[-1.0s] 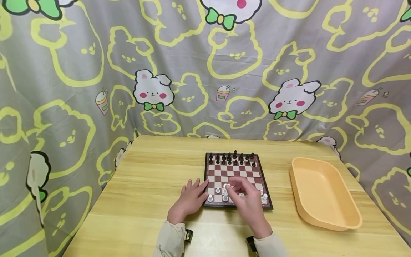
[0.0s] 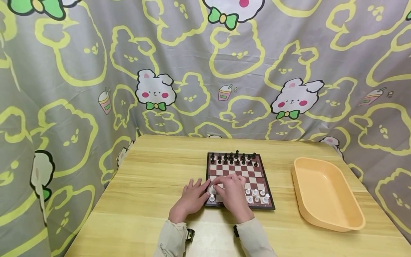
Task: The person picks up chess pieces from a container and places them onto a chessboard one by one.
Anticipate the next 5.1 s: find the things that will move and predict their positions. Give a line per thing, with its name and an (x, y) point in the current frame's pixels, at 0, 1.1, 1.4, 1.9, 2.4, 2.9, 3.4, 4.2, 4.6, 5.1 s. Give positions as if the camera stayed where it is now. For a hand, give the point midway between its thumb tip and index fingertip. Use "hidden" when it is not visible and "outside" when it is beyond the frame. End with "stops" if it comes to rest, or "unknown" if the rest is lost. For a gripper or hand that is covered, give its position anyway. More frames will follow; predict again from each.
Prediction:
white chess knight: hidden hidden hidden hidden hidden hidden hidden (288, 177) (282, 173) (254, 179)
right hand: (213, 187) (211, 190) (216, 181) (304, 171) (299, 192) (299, 197) (317, 185) (287, 175) (281, 173) (255, 179)

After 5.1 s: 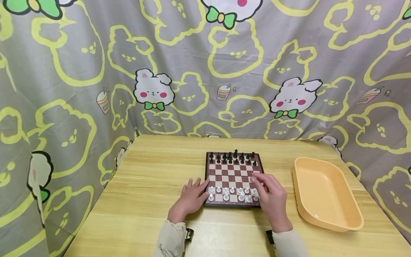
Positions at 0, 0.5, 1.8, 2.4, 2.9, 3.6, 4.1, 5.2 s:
white chess knight: (253, 178) (224, 204) (220, 198) stops
right hand: (254, 178) (223, 204) (218, 200) (217, 202) (217, 204) (218, 207) (227, 198) unknown

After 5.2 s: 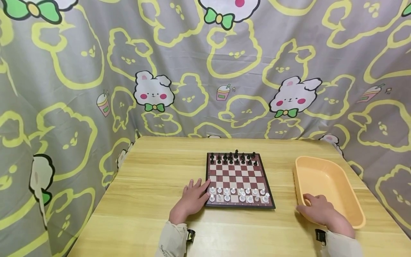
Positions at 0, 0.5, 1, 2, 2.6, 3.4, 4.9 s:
white chess queen: hidden hidden hidden (281, 178) (290, 175) (274, 180) (238, 192)

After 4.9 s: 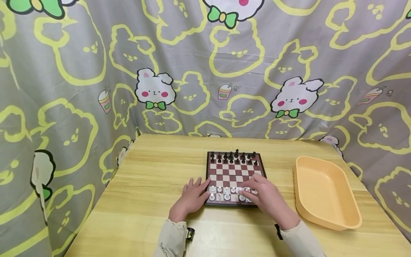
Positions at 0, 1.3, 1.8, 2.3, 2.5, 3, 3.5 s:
white chess rook: hidden hidden (278, 188) (268, 196) (267, 197) stops
right hand: (242, 192) (273, 176) (277, 183) (265, 195) stops

